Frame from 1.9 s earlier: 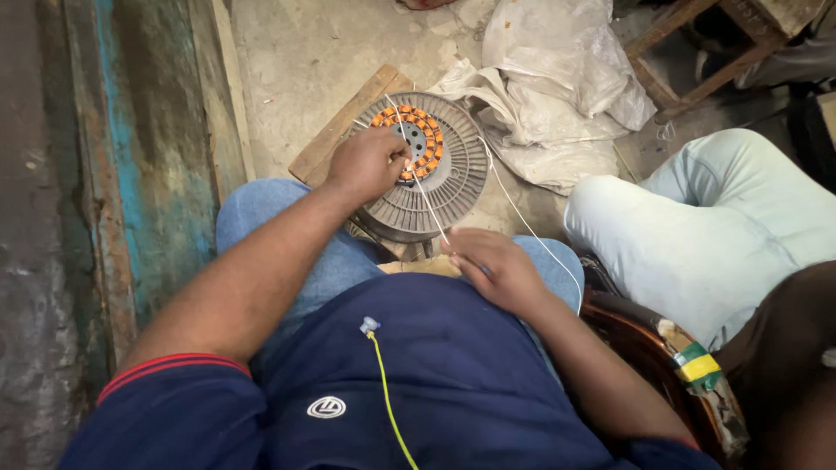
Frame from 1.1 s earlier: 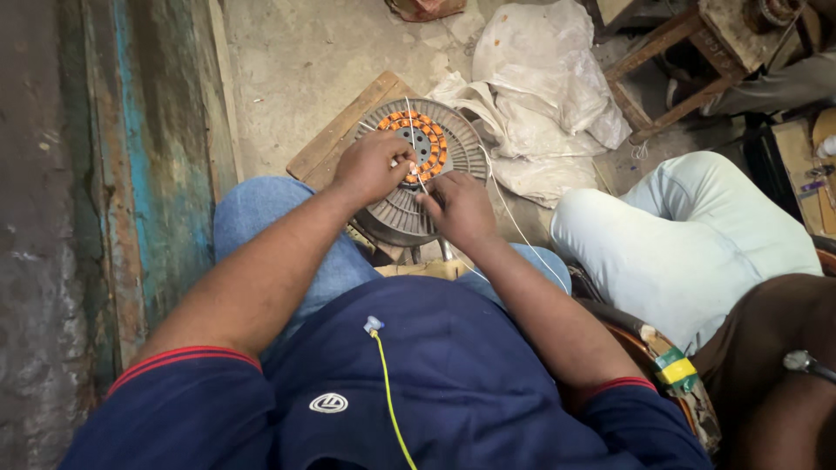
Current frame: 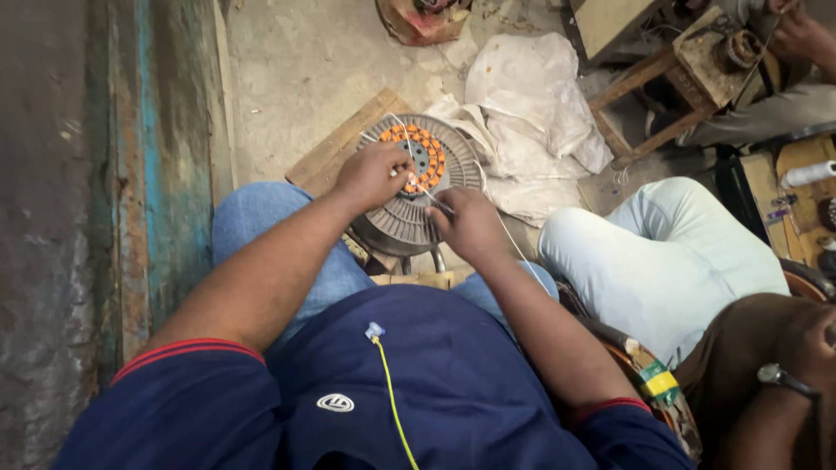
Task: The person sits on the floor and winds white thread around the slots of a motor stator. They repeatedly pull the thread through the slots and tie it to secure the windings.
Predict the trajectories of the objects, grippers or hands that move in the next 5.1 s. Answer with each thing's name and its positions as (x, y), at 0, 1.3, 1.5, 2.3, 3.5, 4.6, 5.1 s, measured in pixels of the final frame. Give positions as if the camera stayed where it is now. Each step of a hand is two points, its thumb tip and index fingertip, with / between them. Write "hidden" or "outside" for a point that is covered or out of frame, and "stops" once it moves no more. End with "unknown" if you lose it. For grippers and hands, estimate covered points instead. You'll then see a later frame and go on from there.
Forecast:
white thread: (496, 215) (503, 229) (505, 230) (508, 232) stops
left hand: (408, 176)/(407, 172) (410, 176)/(407, 172) (410, 178)/(409, 172) (403, 182)/(406, 177) (403, 179)/(419, 170) (404, 179)/(411, 174) (413, 201)/(418, 175)
right hand: (429, 210)/(439, 200) (425, 218)/(432, 195) (430, 224)/(430, 219) (432, 246)/(423, 233) (433, 244)/(422, 229) (429, 249)/(415, 239) (433, 249)/(419, 243)

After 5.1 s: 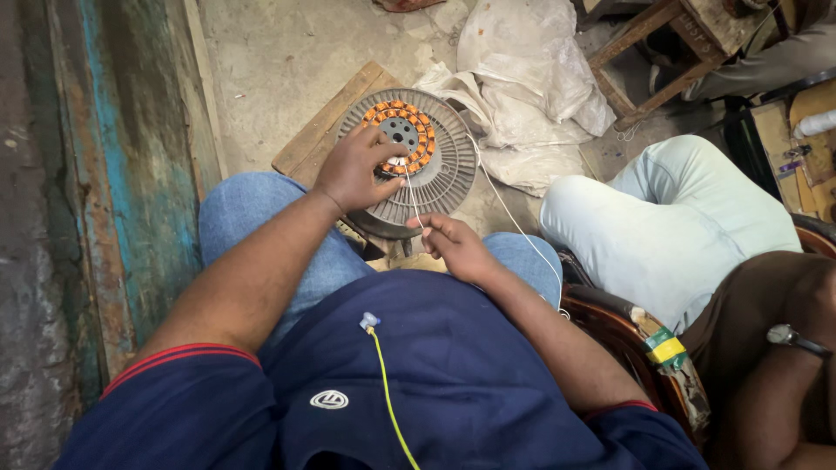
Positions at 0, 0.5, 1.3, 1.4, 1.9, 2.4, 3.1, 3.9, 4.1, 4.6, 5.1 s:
white thread: (507, 213) (507, 212) (507, 212) (508, 208) (511, 217) (513, 219) (515, 224) (518, 227) stops
left hand: (400, 185)/(404, 157) (403, 186)/(406, 160) (402, 184)/(404, 164) (404, 183)/(406, 163) (406, 187)/(407, 172) (407, 191)/(411, 168) (410, 194)/(412, 174) (415, 196)/(413, 179) (416, 195)/(413, 182) stops
right hand: (426, 233)/(411, 227) (431, 228)/(421, 229) (436, 222)/(423, 220) (437, 223)/(425, 219) (435, 204)/(426, 205) (433, 220)/(422, 219) (434, 227)/(422, 226) stops

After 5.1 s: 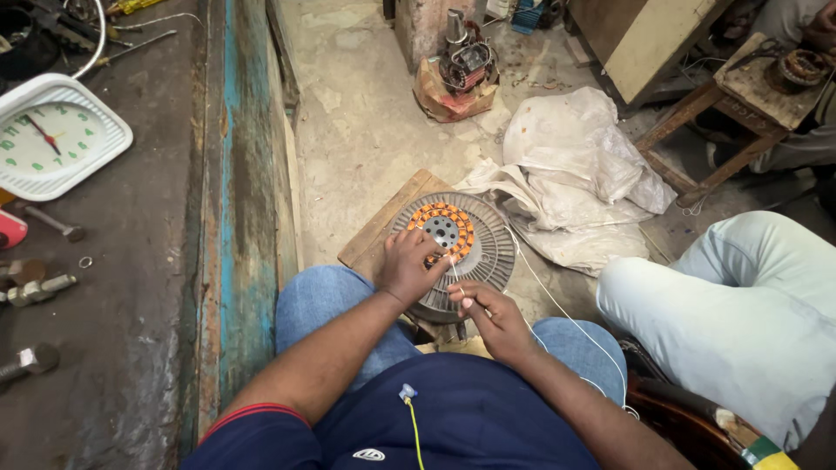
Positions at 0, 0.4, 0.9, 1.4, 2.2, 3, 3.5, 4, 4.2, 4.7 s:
white thread: (549, 294) (546, 293) (546, 294) (548, 292) (539, 282) (478, 294) (496, 287) (490, 294) (492, 289) (506, 303)
right hand: (466, 302)/(453, 298) (468, 299)/(455, 296) (465, 302)/(453, 300) (468, 304)/(455, 300) (453, 321)/(444, 306) (505, 216)/(508, 200) (461, 204)/(460, 193) (459, 205)/(463, 197) (461, 205)/(464, 203) (495, 199)/(499, 193)

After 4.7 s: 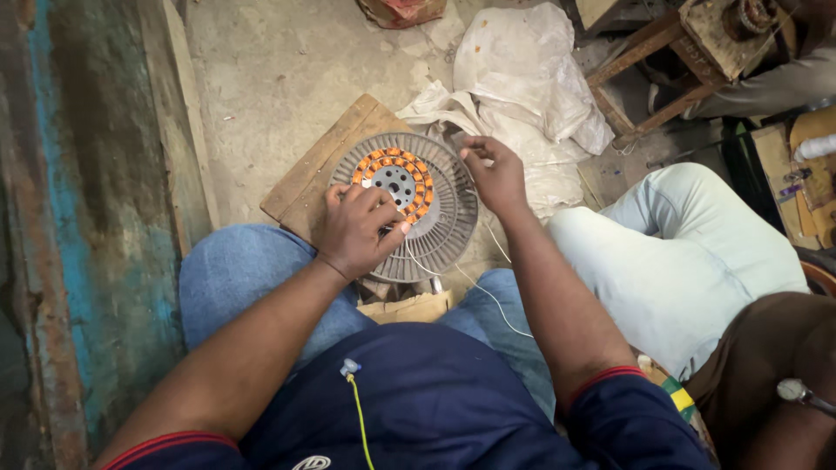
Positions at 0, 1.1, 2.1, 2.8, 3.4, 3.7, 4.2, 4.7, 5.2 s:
white thread: (470, 281) (467, 279) (502, 317) (496, 331) (491, 319) (495, 323) (485, 312) (513, 344) (498, 349)
left hand: (407, 227)/(396, 224) (406, 224)/(396, 219) (494, 305)/(478, 293) (499, 282)/(482, 271) (496, 267)/(478, 261) (497, 263)/(478, 259) (487, 254)/(466, 253) (485, 267)/(471, 261) (477, 273)/(462, 271)
right hand: (464, 153)/(468, 145) (472, 216)/(482, 216) (519, 313)/(522, 308) (519, 322)/(521, 323) (521, 339)/(528, 349) (525, 343)/(529, 353) (512, 344)/(511, 354) (588, 345)/(611, 340) (486, 309)/(491, 311)

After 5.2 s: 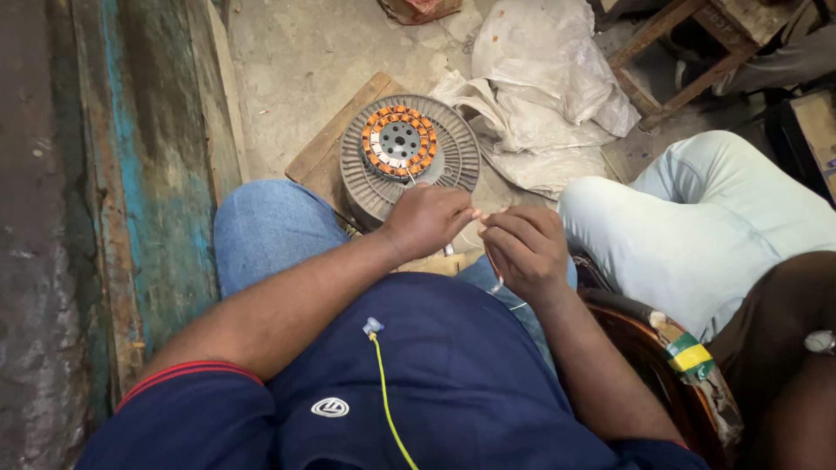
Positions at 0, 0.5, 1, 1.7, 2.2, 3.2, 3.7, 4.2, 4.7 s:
white thread: (496, 277) (493, 253) (500, 253) (464, 226) (454, 203) (445, 203) stops
left hand: (477, 213)/(464, 213) (411, 188)/(413, 175) (405, 185)/(411, 170) (395, 159)/(393, 154) stops
right hand: (484, 235)/(486, 230) (494, 192)/(498, 190) (501, 197)/(508, 191) (439, 148)/(443, 142) (426, 149)/(428, 142) (425, 156)/(418, 147) (420, 157)/(418, 149) (421, 155)/(416, 148) (411, 149)/(414, 147)

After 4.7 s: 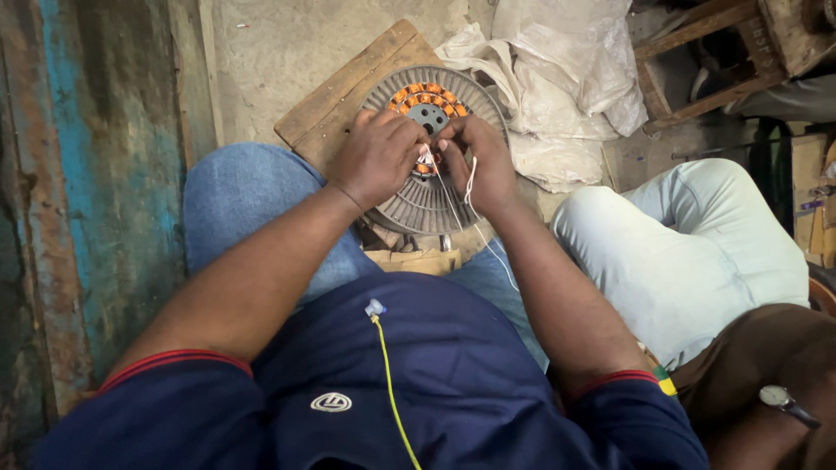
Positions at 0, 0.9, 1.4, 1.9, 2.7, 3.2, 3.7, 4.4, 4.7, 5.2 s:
white thread: (470, 213) (467, 201) (462, 194) (461, 194) (443, 184) (432, 179) (475, 212) (521, 274) (548, 246) (558, 251)
left hand: (425, 149)/(422, 143) (423, 152)/(420, 146) (416, 177)/(417, 167) (404, 186)/(403, 181) (402, 185)/(406, 181) (404, 180)/(412, 174) (406, 174)/(406, 172) (411, 170)/(414, 166) (415, 168)/(415, 164) (416, 164)/(420, 157)
right hand: (444, 139)/(448, 138) (439, 144)/(440, 134) (440, 145)/(438, 135) (440, 139)/(439, 130) (430, 172)/(435, 153) (441, 206)/(439, 196) (504, 263)/(507, 253) (697, 402)/(711, 395) (811, 357)/(821, 350) (784, 340)/(788, 332)

